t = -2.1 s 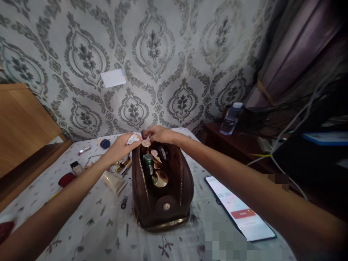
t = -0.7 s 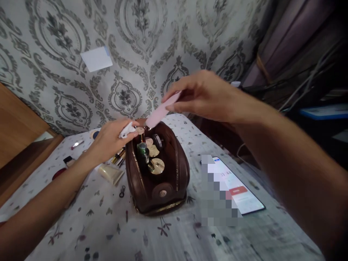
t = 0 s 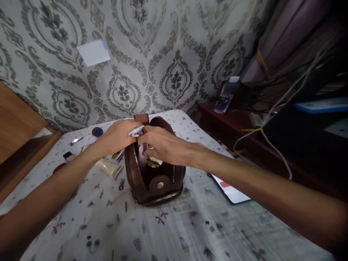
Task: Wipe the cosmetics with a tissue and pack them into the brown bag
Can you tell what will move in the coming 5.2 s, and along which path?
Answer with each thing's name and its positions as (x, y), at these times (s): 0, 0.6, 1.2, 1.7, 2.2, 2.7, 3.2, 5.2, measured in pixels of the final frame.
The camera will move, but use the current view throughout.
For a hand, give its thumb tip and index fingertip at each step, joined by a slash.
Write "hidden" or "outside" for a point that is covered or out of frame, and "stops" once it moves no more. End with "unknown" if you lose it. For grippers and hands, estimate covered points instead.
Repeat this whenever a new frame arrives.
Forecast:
white tissue: (136, 131) (121, 128) (98, 136) (30, 164) hidden hidden hidden (91, 187)
pale pink tube: (142, 156) (141, 150) (141, 147) (140, 145) stops
black tube with silver cap: hidden hidden (116, 143) (116, 143) (116, 143) (116, 143) (121, 143) (112, 174)
left hand: (138, 136)/(141, 136) (135, 131)/(134, 131) (110, 132)/(112, 130) (41, 153)/(47, 161) unknown
right hand: (147, 151)/(143, 153) (146, 147)/(141, 140) (147, 143)/(138, 133) (102, 193)/(125, 211) (76, 229)/(89, 233) (77, 213)/(88, 216) (85, 211)/(88, 216) (85, 200)/(99, 193)

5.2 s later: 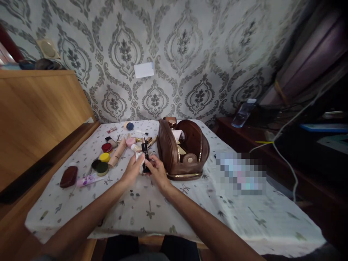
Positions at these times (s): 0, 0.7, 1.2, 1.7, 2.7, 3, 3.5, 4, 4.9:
white tissue: (139, 157) (125, 158) (122, 154) (124, 157) (130, 158) (136, 165) (139, 175) (125, 169) (123, 178)
black tube with silver cap: (145, 157) (137, 162) (135, 165) (134, 163) (134, 170) (146, 163) (145, 174) (136, 182) (135, 181)
left hand: (143, 152)/(145, 152) (126, 142)/(127, 146) (129, 142)/(128, 142) (129, 140)/(131, 143) (145, 159)/(138, 157) (144, 166)/(143, 159) (143, 179)/(141, 173) (134, 169)/(133, 166) (124, 179)/(128, 179)
right hand: (143, 160)/(145, 162) (136, 170)/(137, 167) (137, 174)/(136, 169) (135, 170)/(136, 168) (136, 169)/(138, 163) (139, 165)/(141, 156) (141, 178)/(143, 176) (148, 185)/(146, 184) (146, 185)/(146, 186)

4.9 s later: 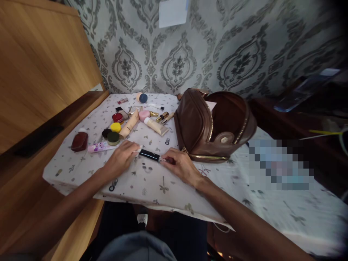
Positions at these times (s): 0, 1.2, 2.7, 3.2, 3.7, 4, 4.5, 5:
white tissue: (137, 150) (132, 151) (138, 161) (149, 164) (128, 162) (143, 160) (136, 166) (155, 166)
black tube with silver cap: (151, 155) (149, 155) (150, 162) (154, 163) (145, 161) (151, 161) (149, 166) (158, 165)
left hand: (139, 152)/(142, 152) (134, 150)/(136, 153) (138, 160)/(139, 162) (148, 164)/(152, 164) (129, 162)/(133, 160) (144, 160)/(149, 156) (138, 168)/(140, 166) (157, 169)/(159, 164)
right hand: (162, 161)/(161, 162) (162, 160)/(161, 160) (159, 167)/(163, 164) (158, 169)/(159, 164) (158, 168)/(160, 161) (160, 165)/(159, 159) (158, 168)/(162, 163) (159, 169)/(162, 164)

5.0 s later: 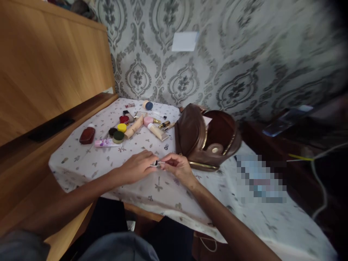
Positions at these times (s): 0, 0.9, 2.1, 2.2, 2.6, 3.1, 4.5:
white tissue: (154, 165) hidden (182, 119) (181, 120) hidden hidden (195, 133)
black tube with silver cap: (157, 164) (210, 125) (212, 97) (210, 99) (204, 105) (211, 101) (210, 129)
right hand: (159, 166)/(161, 164) (214, 143)/(212, 125) (209, 94)/(213, 92) unknown

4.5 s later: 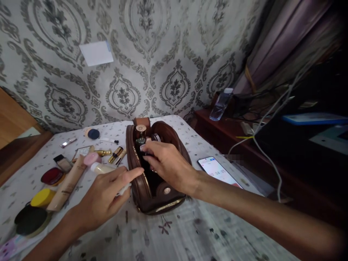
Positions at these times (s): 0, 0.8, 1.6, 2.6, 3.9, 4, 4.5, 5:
white tissue: (123, 190) (123, 191) (124, 190) (114, 191) (93, 197) (92, 198) (86, 176) hidden
slim beige makeup stick: (121, 157) (121, 157) (121, 157) (121, 157) (121, 157) (121, 157) (121, 157) (122, 150)
left hand: (126, 181)/(144, 171) (125, 185)/(144, 168) (127, 185)/(144, 168) (118, 191)/(125, 174) (93, 200)/(100, 191) (91, 202)/(99, 194) (87, 175)/(93, 170) (118, 160)/(118, 157)
right hand: (147, 156)/(143, 158) (147, 161)/(142, 155) (156, 160)/(143, 156) (154, 161)/(152, 162) (104, 193)/(95, 183) (102, 196)/(95, 184) (96, 198)/(94, 188) (101, 191)/(99, 189)

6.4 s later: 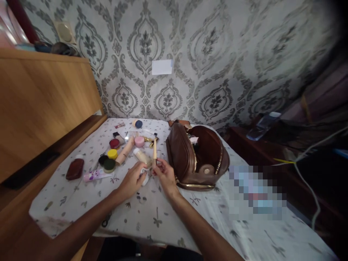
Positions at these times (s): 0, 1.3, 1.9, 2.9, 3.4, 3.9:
white tissue: (145, 176) (110, 153) (135, 172) (136, 177) stops
small jar with yellow lid: (112, 154) (113, 151) (142, 174) (143, 172) (143, 176) (144, 171)
left hand: (145, 172)/(148, 171) (116, 154)/(113, 153) (145, 174)/(144, 165) unknown
right hand: (152, 164)/(153, 159) (155, 169)/(152, 162) (137, 187)/(138, 168) (138, 184)/(140, 165) (137, 183)/(139, 169) (138, 179)/(147, 167)

